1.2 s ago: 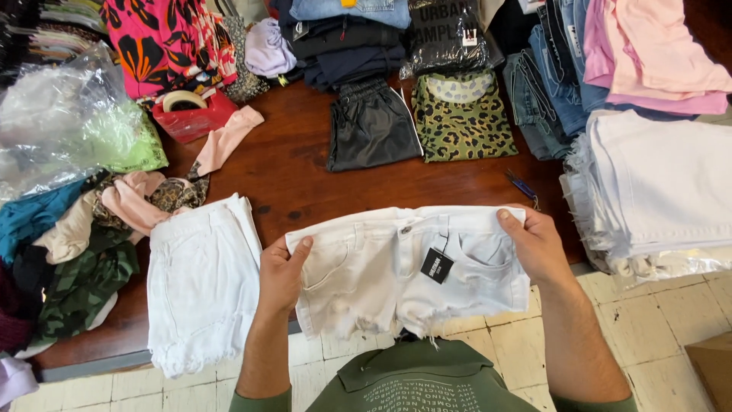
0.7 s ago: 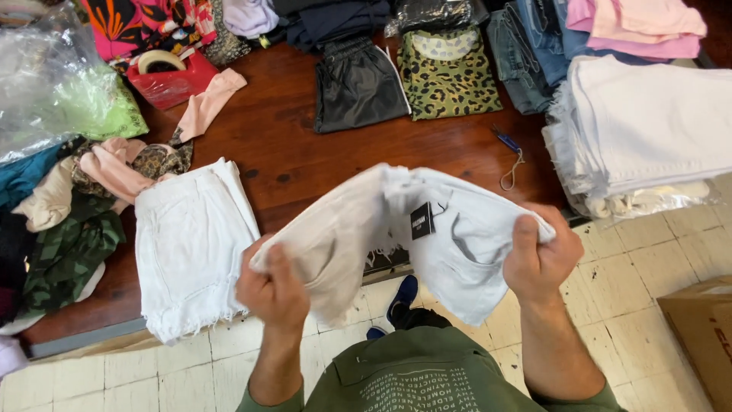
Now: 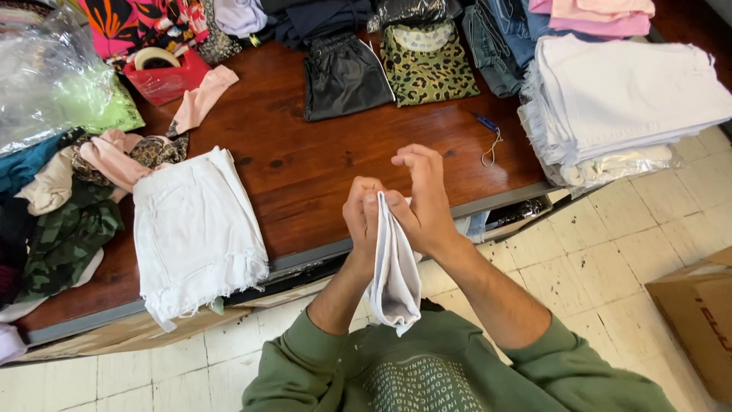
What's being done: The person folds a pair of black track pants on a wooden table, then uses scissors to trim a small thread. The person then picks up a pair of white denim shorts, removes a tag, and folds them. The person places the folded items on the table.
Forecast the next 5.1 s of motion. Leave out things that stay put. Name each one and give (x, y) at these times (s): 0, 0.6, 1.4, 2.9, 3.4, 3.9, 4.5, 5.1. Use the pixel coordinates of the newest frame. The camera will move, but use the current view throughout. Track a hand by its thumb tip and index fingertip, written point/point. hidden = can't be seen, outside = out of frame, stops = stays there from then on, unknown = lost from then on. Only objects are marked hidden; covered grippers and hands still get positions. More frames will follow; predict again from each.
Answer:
white frayed denim shorts with hang tag: (393, 265) (387, 230) (523, 209) (591, 107) stops
left hand: (368, 190)/(382, 197) (392, 180)/(373, 186) (470, 204)/(475, 204) (629, 143)/(611, 147) (470, 265)/(487, 271) (370, 335)/(389, 323) (197, 296)/(206, 291) (156, 233)/(133, 231)
right hand: (388, 199)/(395, 166) (421, 229)/(421, 196) (628, 161)/(649, 139) (584, 194)/(558, 199) (470, 305)/(503, 302) (386, 367)/(410, 355) (235, 264)/(247, 268) (215, 239)/(216, 248)

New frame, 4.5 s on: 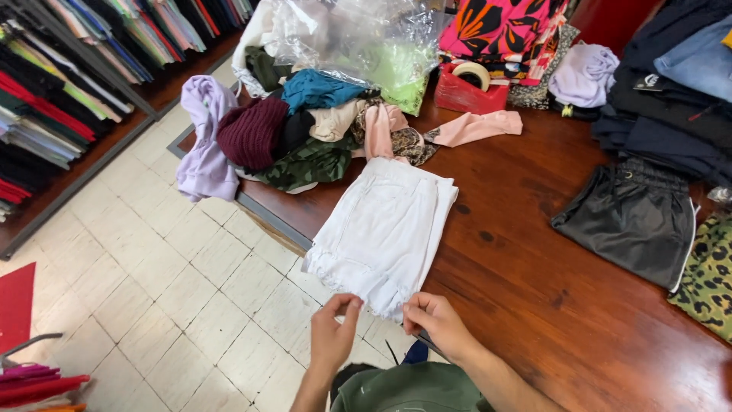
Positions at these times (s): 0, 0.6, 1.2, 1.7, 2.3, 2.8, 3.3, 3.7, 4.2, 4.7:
white frayed denim shorts with small black label: (377, 235) (383, 236) (382, 223) (388, 257) (445, 386) outside (561, 361) (564, 351) (580, 353) (580, 362)
left hand: (356, 302)/(362, 301) (360, 202)/(348, 184) (375, 256)/(379, 257) (369, 205)/(361, 174) (400, 259)/(378, 262) (475, 317)/(459, 322) (518, 297)/(530, 267) (527, 299)/(516, 261) (439, 342)/(436, 336) (470, 378)/(467, 394)
right hand: (402, 309)/(408, 324) (403, 268)/(399, 279) (400, 233)/(402, 228) (418, 276)/(421, 276) outside outside (633, 383)/(674, 369) (606, 361)/(639, 342) outside outside

